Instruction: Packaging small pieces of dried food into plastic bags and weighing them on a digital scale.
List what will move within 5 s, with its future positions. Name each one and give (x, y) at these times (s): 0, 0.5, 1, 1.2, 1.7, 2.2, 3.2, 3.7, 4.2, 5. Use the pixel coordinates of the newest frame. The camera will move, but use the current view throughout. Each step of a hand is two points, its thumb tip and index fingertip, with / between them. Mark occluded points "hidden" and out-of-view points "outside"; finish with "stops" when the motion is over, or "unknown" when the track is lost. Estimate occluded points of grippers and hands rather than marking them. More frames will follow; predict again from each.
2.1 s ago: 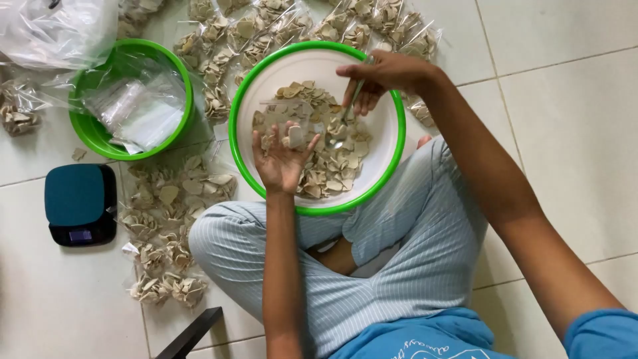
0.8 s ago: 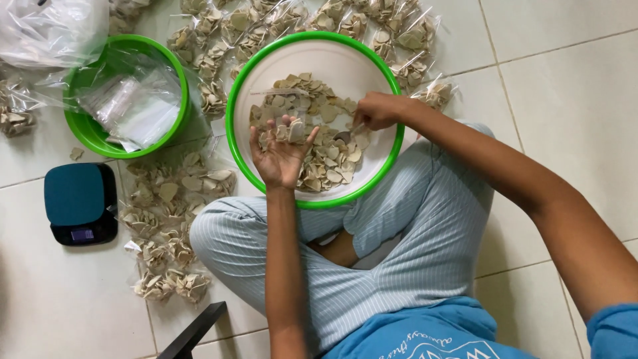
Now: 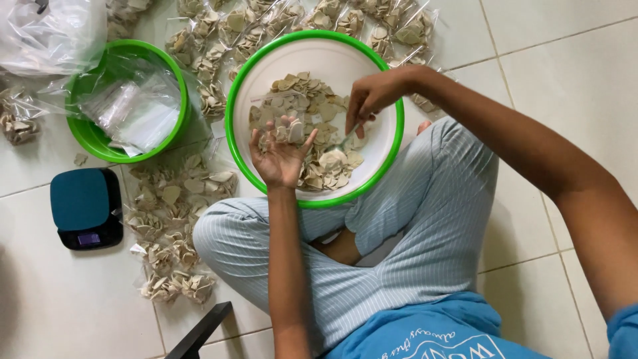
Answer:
metal spoon: (346, 141) (292, 88) (341, 131) (345, 156) (348, 143) (290, 82) (307, 94) (450, 7) (321, 67) (354, 153)
small clear plastic bag of dried chips: (285, 123) (288, 122) (280, 123) (277, 122) (278, 123) (287, 120) (256, 126) (252, 124) (261, 124) (279, 119)
left hand: (257, 132)/(267, 127) (260, 132)/(271, 128) (251, 136)/(262, 123) (248, 137)/(258, 123) (251, 137)/(261, 122) (261, 131)/(271, 121) (232, 146)/(242, 131) (230, 144)/(239, 120) (239, 143)/(245, 123) (255, 136)/(265, 121)
right hand: (360, 124)/(349, 137) (321, 75)/(299, 79) (358, 130)/(346, 134) (354, 152)/(338, 157) (364, 132)/(350, 138) (326, 69)/(302, 72) (311, 126)/(322, 116) (431, 28)/(454, 41) (347, 70)/(331, 54) (354, 150)/(356, 157)

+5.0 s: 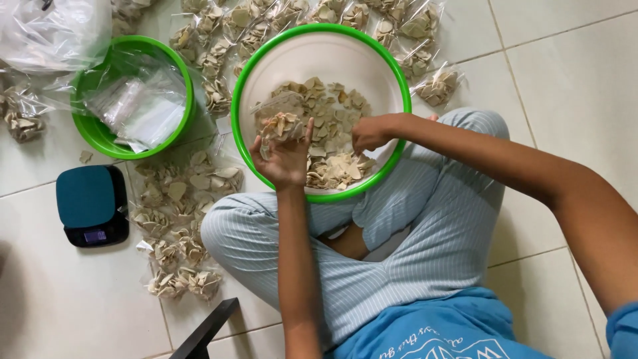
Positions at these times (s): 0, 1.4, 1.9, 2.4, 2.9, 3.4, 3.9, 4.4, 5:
metal spoon: (356, 154) (315, 55) (355, 148) (353, 141) (309, 76) (305, 63) (274, 43) (257, 80) (293, 159)
small clear plastic bag of dried chips: (281, 121) (285, 122) (284, 122) (284, 122) (294, 116) (288, 106) (254, 109) (191, 149) (108, 168)
left hand: (257, 138)/(267, 123) (268, 135)/(280, 126) (266, 139)/(277, 121) (267, 140)/(277, 122) (270, 135)/(287, 116) (276, 129)/(282, 107) (263, 127)/(247, 119) (195, 150)/(177, 149) (92, 163)/(85, 169)
right hand: (356, 150)/(358, 157) (340, 46)/(332, 49) (360, 149)/(363, 146) (356, 137)/(364, 146) (327, 65)/(333, 77) (307, 106)/(325, 90) (273, 98)/(290, 81) (255, 123)/(269, 113) (306, 176)/(311, 172)

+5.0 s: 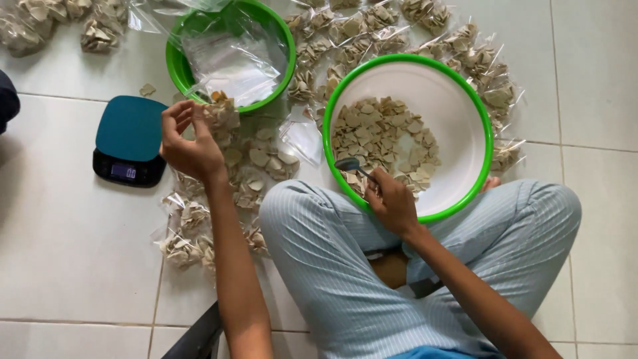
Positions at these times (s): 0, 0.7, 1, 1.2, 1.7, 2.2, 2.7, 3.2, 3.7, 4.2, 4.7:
metal spoon: (361, 172) (364, 167) (367, 167) (368, 166) (368, 167) (363, 170) (364, 169) (363, 170) (246, 111) (193, 149) (219, 130)
small clear plastic bag of dried chips: (216, 114) (142, 97) (155, 96) (136, 100) (121, 121) (133, 136) (123, 135) (123, 135) (131, 136) (131, 137) (122, 134)
left hand: (198, 103)/(191, 106) (117, 109)/(109, 112) (127, 104)/(113, 106) (111, 106)/(99, 110) (93, 130)/(91, 131) (119, 147)/(105, 145) (151, 115)/(132, 105) (152, 110)/(133, 104) (135, 101)/(95, 154) (145, 126)/(96, 152) (138, 144)/(89, 140)
right hand: (367, 192)/(374, 190) (370, 183)/(376, 189) (371, 184)/(378, 189) (371, 183)/(379, 188) (371, 184)/(379, 189) (366, 186)/(375, 192) (368, 188)/(375, 191) (366, 185)/(375, 192) (256, 150)/(261, 139) (219, 151)/(217, 148) (229, 142)/(235, 137)

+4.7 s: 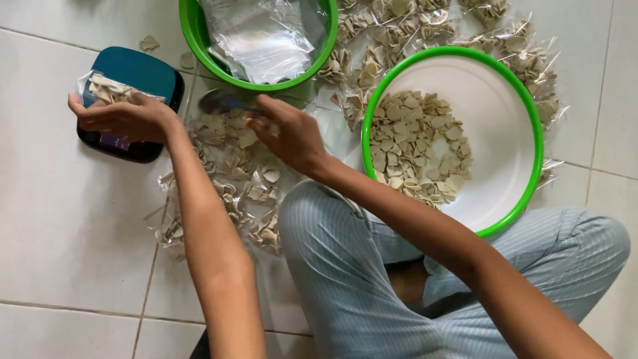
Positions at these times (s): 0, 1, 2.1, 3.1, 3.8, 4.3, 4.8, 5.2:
metal spoon: (239, 106) (548, 163) (526, 159) (544, 145) (514, 153) (532, 157) (534, 159) (509, 162)
small clear plastic bag of dried chips: (115, 93) (497, 158) (459, 170) (459, 165) (464, 165) (463, 170) stops
left hand: (133, 106)/(73, 95) (509, 189)/(457, 99) (462, 184)/(461, 152) (454, 180)/(465, 147) (453, 185)/(467, 152) (452, 187)/(471, 143) (452, 183)/(461, 128) (447, 182)/(469, 133)
right hand: (250, 122)/(257, 117) (479, 189)/(515, 194) (545, 157)/(553, 151) (552, 142)/(558, 138) (519, 151)/(522, 146) (542, 150)/(544, 143) (547, 150)/(549, 141) (519, 149)/(519, 152)

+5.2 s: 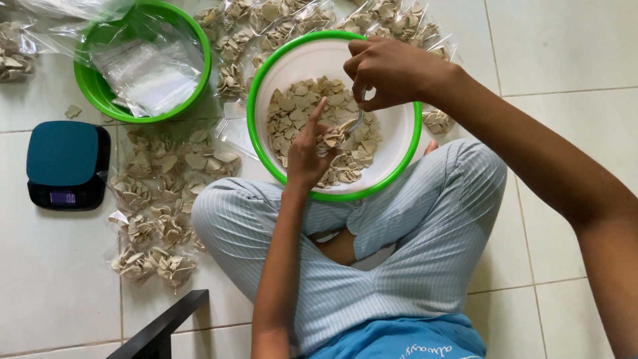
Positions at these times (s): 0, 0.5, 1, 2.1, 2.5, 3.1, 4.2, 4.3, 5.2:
metal spoon: (359, 115) (366, 95) (363, 110) (371, 94) (367, 102) (374, 86) (364, 90) (367, 90) (367, 107)
small clear plastic bag of dried chips: (335, 135) (333, 132) (333, 132) (332, 129) (332, 130) (330, 129) (327, 122) stops
left hand: (337, 148)/(321, 102) (341, 145)/(314, 99) (344, 147)/(303, 96) (349, 142)/(306, 94) (351, 141)/(305, 93) (351, 142)/(305, 93) (342, 129)/(299, 93) (341, 128)/(297, 93) (345, 132)/(306, 90)
right hand: (362, 102)/(364, 104) (370, 79)/(373, 80) (369, 101)/(371, 96) (375, 76)/(375, 81) (374, 95)/(373, 89) (380, 82)/(383, 74) (376, 83)/(371, 77) (380, 81)/(373, 73) (374, 100)/(373, 96)

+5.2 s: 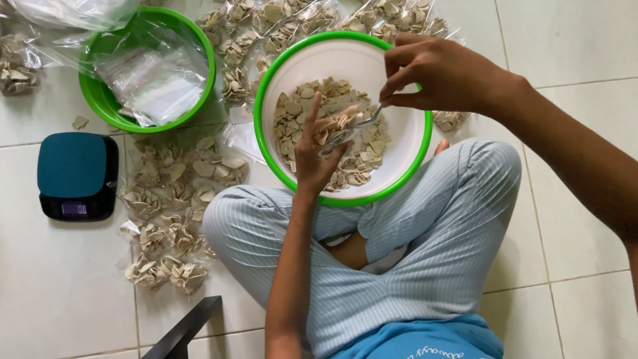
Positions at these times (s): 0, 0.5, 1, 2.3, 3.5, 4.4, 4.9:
metal spoon: (376, 113) (378, 114) (376, 108) (372, 95) (340, 180) stops
small clear plastic bag of dried chips: (338, 129) (335, 129) (335, 129) (312, 121) (66, 160) (60, 170) (63, 164)
left hand: (354, 138)/(313, 97) (354, 139)/(315, 99) (352, 138)/(313, 99) (328, 131)/(283, 102) (81, 157)/(28, 162) (84, 129)/(40, 126) (86, 143)/(49, 167)
right hand: (384, 106)/(383, 101) (384, 108)/(384, 101) (387, 104)/(382, 92) (393, 99)/(397, 89) (350, 178)/(351, 177) stops

